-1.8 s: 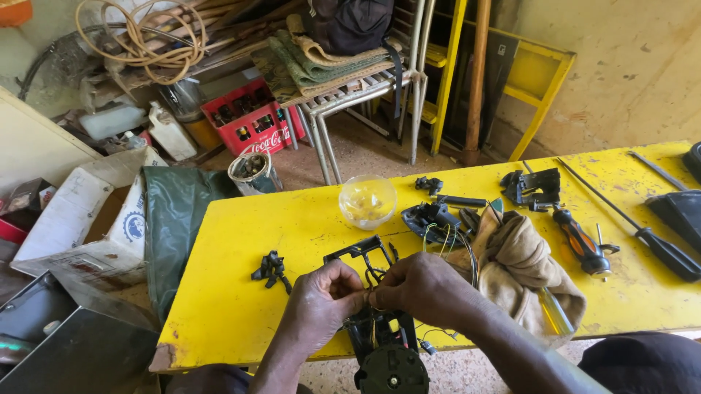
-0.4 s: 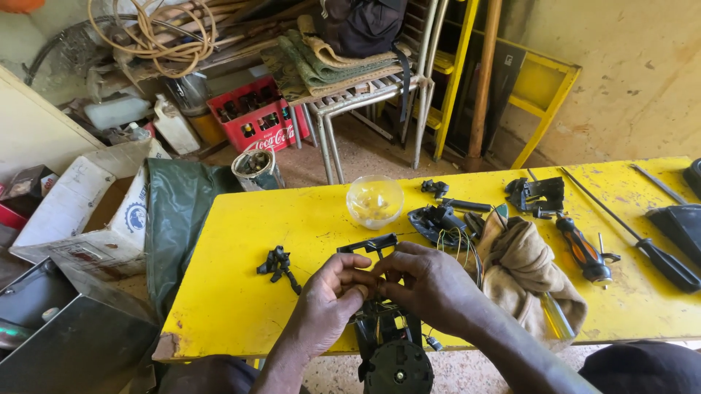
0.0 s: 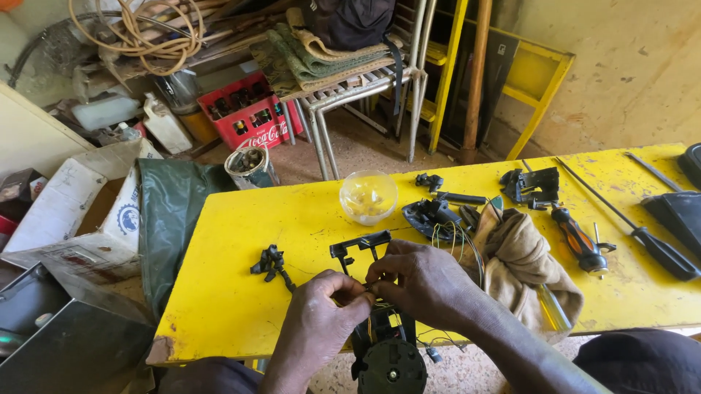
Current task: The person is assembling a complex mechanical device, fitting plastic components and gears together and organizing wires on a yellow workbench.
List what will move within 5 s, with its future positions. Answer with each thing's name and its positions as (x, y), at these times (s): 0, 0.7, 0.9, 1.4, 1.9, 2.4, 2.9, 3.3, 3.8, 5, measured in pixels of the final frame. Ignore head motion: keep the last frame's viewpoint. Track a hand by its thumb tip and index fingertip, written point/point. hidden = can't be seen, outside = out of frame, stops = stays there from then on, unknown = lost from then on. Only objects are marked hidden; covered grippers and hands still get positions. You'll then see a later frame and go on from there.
black mechanical assembly with round motor and frame: (381, 322) (382, 325) (381, 325) (379, 322) (377, 300) (380, 303) (378, 311) (375, 317) (378, 314) (379, 313)
left hand: (371, 298)/(366, 299) (363, 284)/(366, 295) (368, 293)/(369, 297) (323, 258)/(323, 255) (377, 210)/(384, 196) (367, 201)/(373, 206) (359, 233)/(356, 239) (371, 294)/(371, 282) (364, 280)/(369, 280) (361, 286)/(374, 285)

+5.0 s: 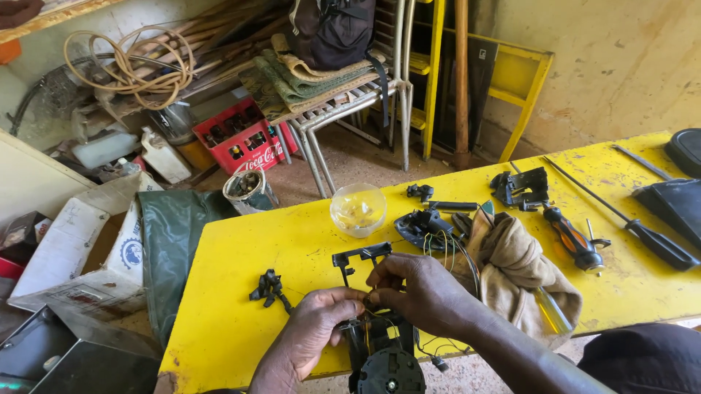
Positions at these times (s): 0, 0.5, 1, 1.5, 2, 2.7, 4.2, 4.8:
left hand: (359, 306)/(372, 303) (361, 297)/(357, 294) (358, 296)/(370, 305) (361, 292)/(369, 297) (364, 296)/(371, 300) (374, 311)/(379, 304) (370, 307)/(378, 300) (359, 285)/(377, 315)
right hand: (373, 297)/(372, 289) (376, 291)/(376, 288) (381, 297)/(366, 301) (372, 306)/(379, 312) (373, 298)/(374, 311) (386, 293)/(386, 305) (371, 299)/(371, 295) (379, 285)/(385, 284)

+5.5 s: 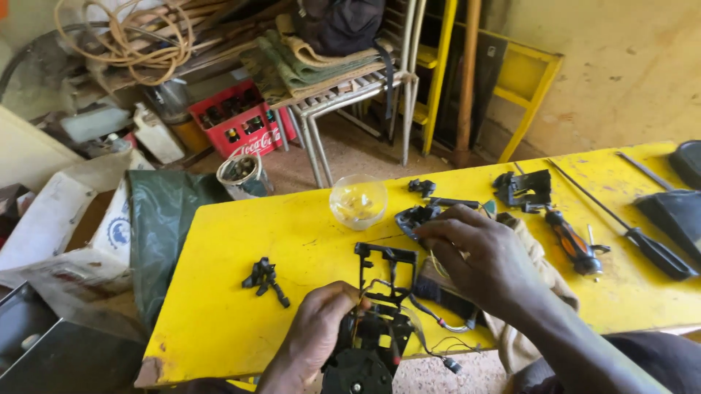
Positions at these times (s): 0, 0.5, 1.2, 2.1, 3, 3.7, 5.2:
black mechanical assembly with round motor and frame: (372, 332) (370, 333) (369, 331) (347, 320) (341, 325) (322, 326) (365, 335)
small black plastic connector piece: (422, 187) (422, 187) (422, 187) (412, 187) hidden (262, 244) (281, 251)
left hand: (355, 291)/(371, 306) (357, 295)/(367, 304) (354, 295)/(364, 294) (328, 283)/(339, 294) (323, 291)/(326, 307) (307, 292)/(303, 308) (347, 308)/(357, 294)
right hand: (428, 240)/(415, 231) (424, 224)/(410, 213) (407, 281)/(412, 256) (418, 197)/(410, 195) (388, 266)/(380, 276) (241, 232)/(240, 227) (369, 320)/(376, 330)

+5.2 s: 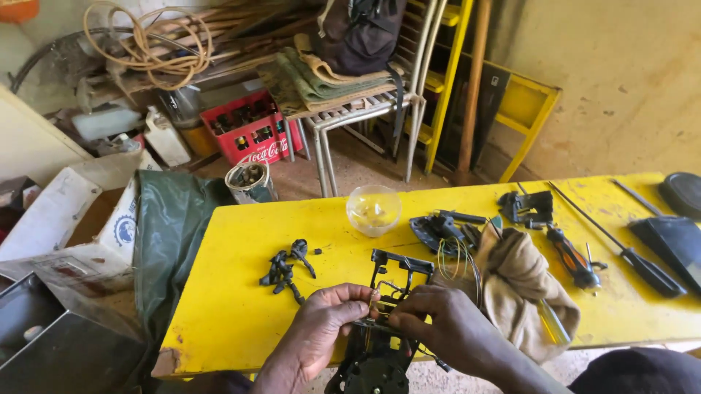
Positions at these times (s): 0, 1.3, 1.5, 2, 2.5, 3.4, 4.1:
black mechanical assembly with round motor and frame: (383, 334) (387, 342) (385, 331) (375, 324) (383, 310) (377, 305) (369, 307)
left hand: (366, 309)/(375, 296) (374, 296)/(366, 293) (355, 297)/(349, 315) (367, 370)/(346, 311) (348, 340)/(369, 296) (350, 287)/(344, 286) (340, 308)/(336, 303)
right hand: (390, 319)/(396, 329) (394, 342)/(389, 330) (393, 327)/(394, 315) (380, 333)/(380, 309) (378, 336)/(392, 318) (375, 334)/(389, 324) (377, 329)/(379, 319)

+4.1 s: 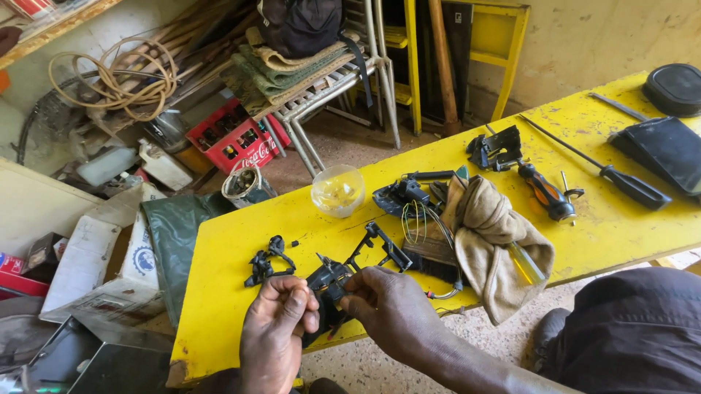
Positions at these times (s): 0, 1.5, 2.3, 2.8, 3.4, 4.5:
black mechanical assembly with round motor and frame: (332, 285) (326, 280) (323, 277) (322, 280) (309, 281) (317, 283)
left hand: (303, 291)/(300, 288) (306, 270)/(306, 279) (313, 285)/(309, 276) (297, 259)/(304, 265) (290, 325)/(310, 314) (278, 298)/(286, 262)
right hand: (341, 303)/(345, 293) (329, 301)/(339, 296) (328, 297)/(338, 292) (327, 297)/(337, 292) (323, 298)/(333, 291) (345, 302)/(347, 298)

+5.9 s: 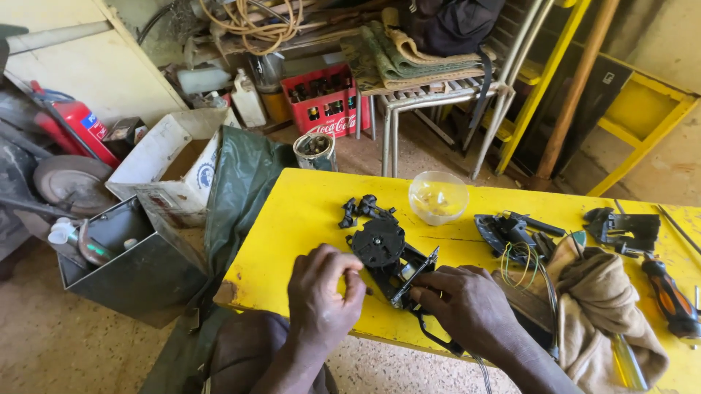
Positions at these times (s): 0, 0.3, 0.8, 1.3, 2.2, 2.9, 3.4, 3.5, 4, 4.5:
left hand: (353, 267)/(355, 269) (383, 291)/(401, 270) (394, 285)/(400, 287) (382, 289)/(408, 286) (397, 294)/(422, 280) (388, 293)/(399, 272) (387, 265)/(395, 284) (389, 267)/(395, 292) (393, 284)/(404, 281) (414, 278)/(411, 286)
right hand: (411, 291)/(411, 286) (412, 290)/(410, 287) (431, 287)/(419, 285) (422, 285)/(410, 277) (435, 277)/(430, 292) (497, 280)/(539, 289) (443, 289)/(447, 285) (414, 295)/(419, 273) (418, 295)/(422, 297) (413, 299)/(418, 280)

